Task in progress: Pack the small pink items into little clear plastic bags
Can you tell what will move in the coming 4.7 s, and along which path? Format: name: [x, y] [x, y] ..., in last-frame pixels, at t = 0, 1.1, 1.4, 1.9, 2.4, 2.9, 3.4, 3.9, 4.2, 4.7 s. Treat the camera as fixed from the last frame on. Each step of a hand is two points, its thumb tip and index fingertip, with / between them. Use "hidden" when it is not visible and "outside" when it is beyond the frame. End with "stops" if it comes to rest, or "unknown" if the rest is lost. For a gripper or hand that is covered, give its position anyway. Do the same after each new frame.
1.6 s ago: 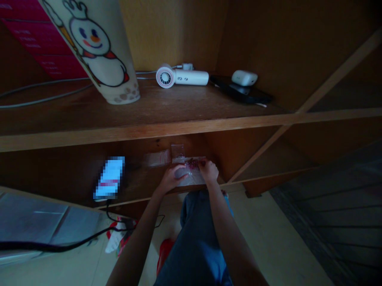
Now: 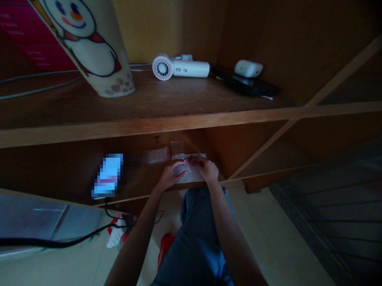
right hand: [198, 162]/[197, 162] [199, 161]/[199, 162] [198, 161]/[199, 160] [199, 160]/[200, 160] [192, 163]/[190, 164] [199, 160]/[197, 160] [202, 163]/[202, 162] [201, 163]/[203, 163] [202, 161]/[203, 162] [191, 165]/[189, 165]

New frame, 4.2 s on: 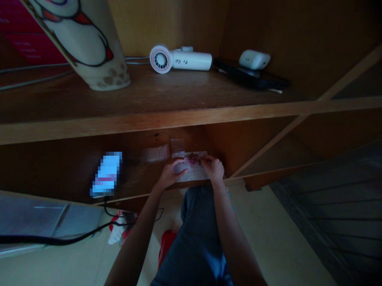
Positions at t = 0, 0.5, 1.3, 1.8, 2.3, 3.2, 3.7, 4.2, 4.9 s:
small clear plastic zip bag: [180, 167] [181, 167] [183, 165] [185, 166] [183, 170] [182, 169] [181, 172] [180, 173] [179, 175]
left hand: [187, 170]/[186, 162] [187, 170]/[186, 161] [185, 167]/[184, 158] [182, 164]/[180, 156] [179, 161]/[179, 165] [177, 161]/[177, 165] [178, 163]/[180, 165] [180, 165]/[181, 166] [182, 166]/[182, 166]
right hand: [203, 159]/[204, 160] [191, 163]/[189, 163] [191, 162]/[190, 164] [193, 160]/[194, 156] [190, 163]/[189, 157] [189, 164]/[188, 158] [187, 165]/[186, 158] [185, 166]/[184, 161] [183, 167]/[182, 161]

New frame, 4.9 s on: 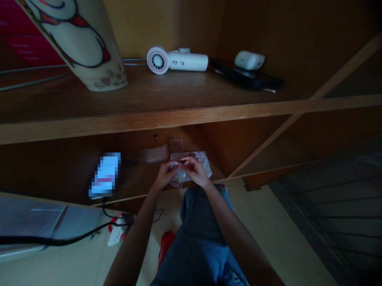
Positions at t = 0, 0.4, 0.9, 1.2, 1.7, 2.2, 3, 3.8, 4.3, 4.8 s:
small clear plastic zip bag: [178, 175] [178, 175] [177, 175] [178, 175] [179, 174] [180, 172] hidden [190, 146] stops
left hand: [180, 166]/[181, 166] [181, 167]/[181, 167] [180, 167]/[181, 167] [180, 167]/[181, 167] [179, 165]/[180, 167] [177, 163]/[178, 167] [175, 159]/[179, 160] [178, 162]/[180, 161] [158, 157]/[156, 148] [158, 161]/[160, 146]

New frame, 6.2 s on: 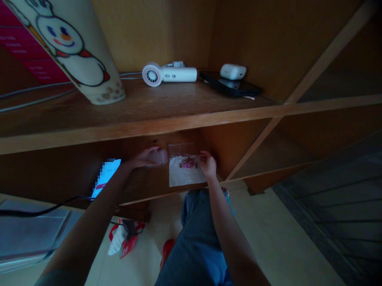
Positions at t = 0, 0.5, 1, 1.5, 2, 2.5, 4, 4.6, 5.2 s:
small clear plastic zip bag: [158, 157] [168, 162] [180, 167] stops
left hand: [157, 164]/[160, 148] [173, 171]/[176, 152] [187, 174]/[185, 162] [185, 170]/[185, 161] [183, 169]/[181, 163] stops
right hand: [202, 158]/[200, 152] [199, 157]/[197, 152] [198, 157]/[196, 152] [187, 161]/[186, 158] [200, 160]/[197, 157] [199, 163]/[196, 159] [197, 161]/[195, 156] [197, 161]/[194, 156] [187, 162]/[186, 158]

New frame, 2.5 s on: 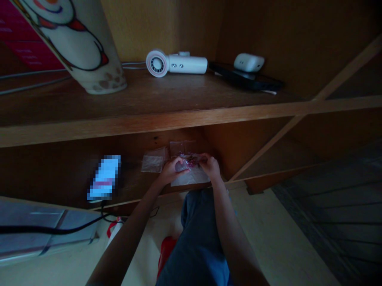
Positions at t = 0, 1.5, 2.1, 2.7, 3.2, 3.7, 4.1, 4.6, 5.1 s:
right hand: [202, 162]/[198, 158] [200, 160]/[198, 155] [199, 160]/[197, 154] [190, 161]/[188, 157] [200, 159]/[199, 155] [199, 163]/[197, 157] [200, 162]/[198, 157] [199, 162]/[197, 157] [192, 160]/[192, 156]

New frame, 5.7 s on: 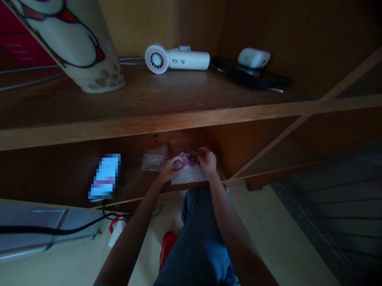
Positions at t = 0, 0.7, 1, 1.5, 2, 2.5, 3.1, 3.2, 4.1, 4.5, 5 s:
right hand: [199, 154]/[198, 150] [197, 153]/[195, 151] [197, 154]/[196, 152] [191, 159]/[190, 156] [190, 159]/[189, 156] [198, 159]/[195, 156] [193, 168]/[191, 165] [194, 168]/[191, 165] [192, 167]/[189, 164] [189, 166]/[187, 163] [199, 161]/[197, 156]

